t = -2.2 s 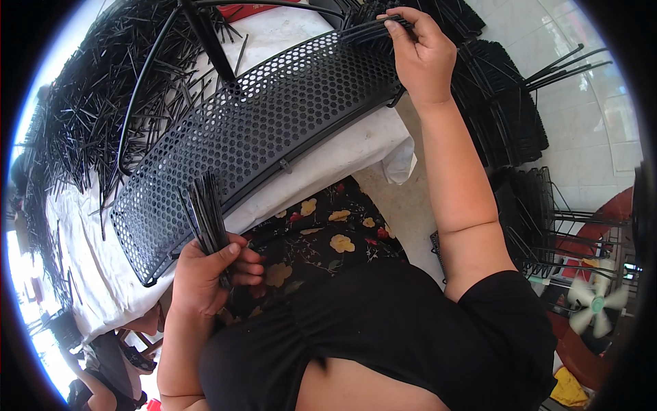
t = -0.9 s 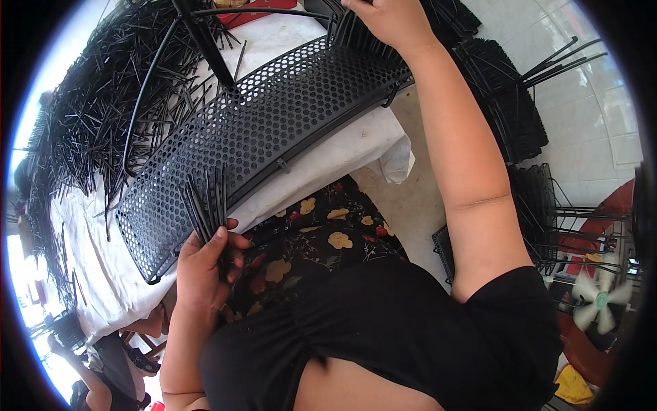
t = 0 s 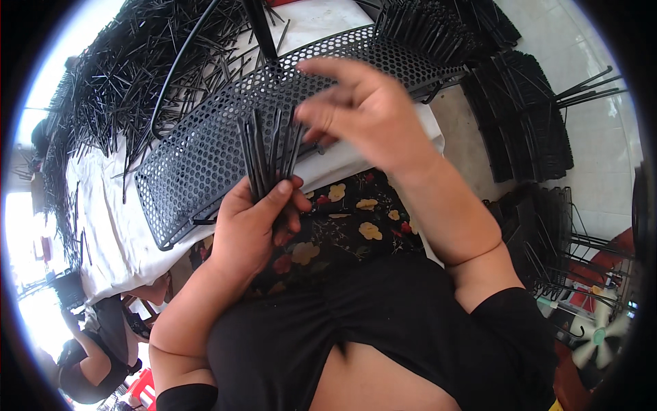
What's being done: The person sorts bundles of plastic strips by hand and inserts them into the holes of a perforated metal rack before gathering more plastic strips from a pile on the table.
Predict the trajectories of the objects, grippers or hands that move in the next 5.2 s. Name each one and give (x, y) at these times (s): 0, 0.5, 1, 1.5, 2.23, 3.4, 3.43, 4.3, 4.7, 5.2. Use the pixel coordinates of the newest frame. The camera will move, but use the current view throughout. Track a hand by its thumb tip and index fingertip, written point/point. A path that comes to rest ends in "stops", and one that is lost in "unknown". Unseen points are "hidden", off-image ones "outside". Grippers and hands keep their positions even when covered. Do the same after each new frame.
bundle of black plastic strips: (269, 159) (258, 156) (246, 162) (246, 175) (244, 172) (243, 172) (242, 172) (241, 173) (240, 173) (273, 177)
small bunch of black plastic strips: hidden (298, 145) (319, 119) (447, 39) (447, 37) (431, 32) (426, 30) (415, 14) hidden hidden
single black plastic strip: hidden hidden hidden hidden hidden hidden hidden hidden (361, 86) (305, 123)
left hand: (283, 182)/(292, 180) (283, 174)/(287, 171) (272, 183)/(282, 178) (257, 193)/(269, 193) (253, 193)/(267, 194) (256, 194)/(265, 193) (256, 195)/(265, 193) (257, 197)/(266, 193) (268, 201)/(270, 197) (284, 196)/(279, 195)
right hand: (305, 114)/(298, 84) (293, 132)/(291, 113) (344, 76)/(330, 69) (471, 32)/(472, 23) (473, 27)/(472, 19) (449, 14)/(461, 7) (444, 12)/(457, 1) outside (380, 44)/(382, 27) (302, 105)/(308, 79)

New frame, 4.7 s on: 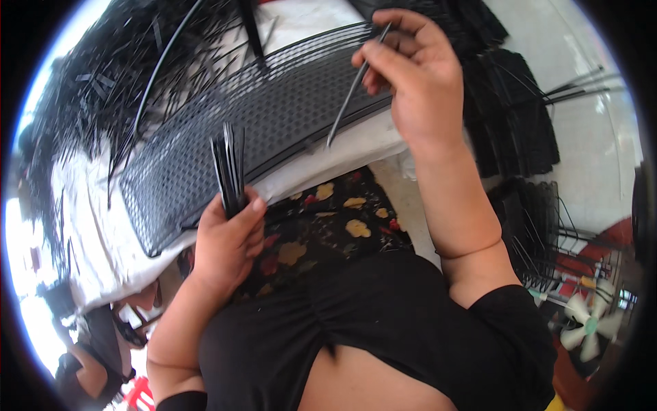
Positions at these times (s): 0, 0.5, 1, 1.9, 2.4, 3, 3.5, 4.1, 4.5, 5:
bundle of black plastic strips: (230, 173) (264, 177) (227, 173) (144, 168) (143, 170) (141, 168) (144, 169) (140, 169) (142, 168) (152, 168)
single black plastic strip: (357, 84) (298, 121) (307, 107) (324, 92) (299, 76) (273, 77) (290, 79) (322, 102) (336, 138) (335, 118)
left hand: (258, 201)/(261, 197) (276, 197)/(270, 195) (248, 192)/(250, 188) (168, 173)/(167, 166) (167, 171)/(164, 167) (167, 172)/(164, 168) (168, 173)/(166, 168) (165, 174)/(163, 169) (167, 174)/(164, 169) (175, 181)/(176, 179)
right hand: (379, 42)/(381, 25) (295, 102)/(302, 76) (315, 88)/(311, 86) (318, 80)/(331, 70) (293, 35)/(299, 40) (245, 35)/(267, 34) (283, 46)/(293, 52) (319, 92)/(330, 87) (339, 149)/(359, 144) (340, 122)/(359, 103)

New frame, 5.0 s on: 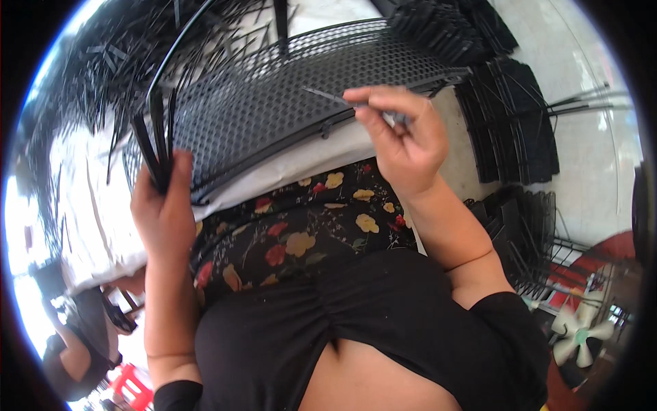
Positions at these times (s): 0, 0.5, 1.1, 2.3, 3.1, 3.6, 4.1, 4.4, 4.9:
bundle of black plastic strips: (158, 144) (246, 153) (251, 155) (264, 152) (259, 147) (258, 147) (257, 144) (275, 149) (292, 157)
single black plastic strip: (354, 104) (431, 18) hidden hidden hidden hidden hidden hidden hidden
small bunch of black plastic strips: hidden hidden hidden (479, 61) (467, 42) (458, 36) hidden hidden hidden
left hand: (182, 159)/(182, 158) (247, 169)/(270, 172) (261, 178)/(271, 177) (270, 166)/(283, 165) (263, 167)/(278, 163) (267, 169)/(280, 166) (268, 168)/(280, 168) (278, 170)/(289, 172) (299, 182)/(313, 183)
right hand: (358, 109)/(380, 92) (443, 8)/outside (425, 12)/(431, 0) (501, 57)/(504, 50) (474, 31)/(471, 24) (468, 27)/(466, 15) (451, 21)/(447, 6) (412, 49)/(408, 44) (340, 131)/(340, 125)

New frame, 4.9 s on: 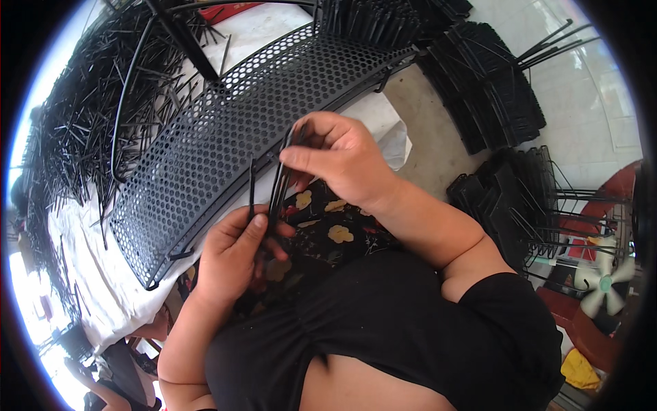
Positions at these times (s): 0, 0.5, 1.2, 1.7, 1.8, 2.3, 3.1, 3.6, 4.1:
bundle of black plastic strips: (251, 193) (262, 192) (282, 191) (228, 200) (222, 199) (220, 197) (228, 189) (226, 190) (287, 91)
small bunch of black plastic strips: (281, 180) (385, 71) (380, 105) (261, 196) (261, 195) (316, 134) (420, 43) (400, 29) hidden
left hand: (263, 215)/(279, 212) (437, 265)/(456, 236) (278, 206)/(280, 183) (246, 223)/(250, 223) (239, 219)/(242, 219) (227, 220)/(234, 220) (229, 212)/(249, 208) (235, 212)/(249, 211) (270, 219)/(276, 209)
right hand: (283, 160)/(283, 153) (407, 55)/(406, 54) (404, 79)/(399, 80) (261, 184)/(261, 185) (259, 183)/(260, 182) (333, 108)/(329, 103) (431, 34)/(434, 28) (403, 17)/(408, 3) (305, 66)/(299, 54)

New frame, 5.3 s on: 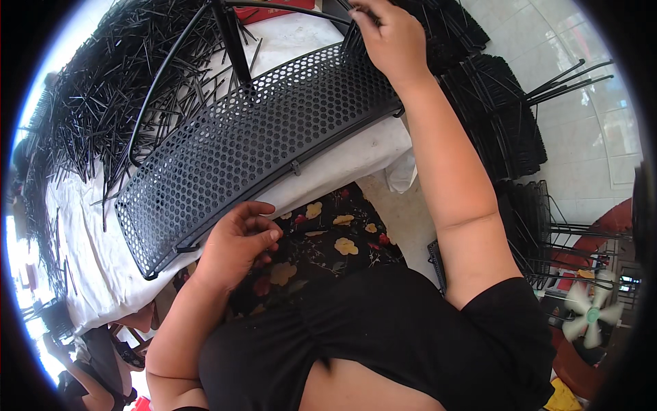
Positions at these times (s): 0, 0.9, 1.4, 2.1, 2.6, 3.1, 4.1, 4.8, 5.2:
left hand: (277, 234)/(274, 213) (233, 75)/(248, 53) (164, 145)/(173, 128) (141, 202)/(149, 175) (124, 191)/(128, 176) (126, 181)/(91, 158) (101, 141)/(76, 151) (109, 148)/(92, 150) (112, 130)/(94, 146)
right hand: (360, 11)/(360, 0) (287, 91)/(292, 65) (299, 92)/(301, 64) (307, 69)/(311, 34) (316, 65)/(317, 37) (324, 66)/(330, 25) (329, 67)/(331, 32) (320, 67)/(321, 53) (317, 70)/(315, 60)

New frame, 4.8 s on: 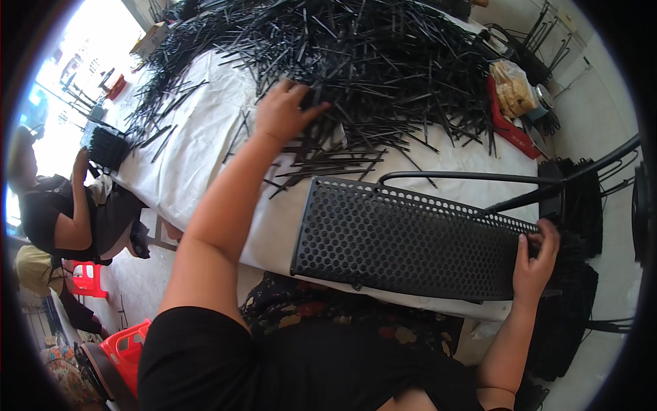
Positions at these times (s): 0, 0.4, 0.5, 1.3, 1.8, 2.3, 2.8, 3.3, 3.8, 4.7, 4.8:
handful of black plastic strips: hidden hidden hidden hidden (306, 114) (282, 106) (276, 111) (242, 139) (242, 139) (238, 137) (229, 142)
left hand: (326, 105)/(302, 84) (335, 91)/(299, 81) (324, 98)/(296, 82) (356, 175)/(371, 174) (277, 144)/(296, 139) (294, 121)/(272, 82) (281, 115)/(276, 79) (220, 86)/(214, 92) (226, 163)/(193, 136) (209, 142)/(209, 135) (198, 145)/(200, 140)
right hand: (527, 236)/(534, 227) (523, 235)/(527, 227) (526, 236)/(535, 224) (538, 237)/(564, 227) (533, 235)/(553, 221) (535, 238)/(568, 230) (545, 242)/(577, 242) (540, 237)/(548, 225) (541, 235)/(554, 223) (547, 238)/(562, 230) (549, 238)/(565, 231)

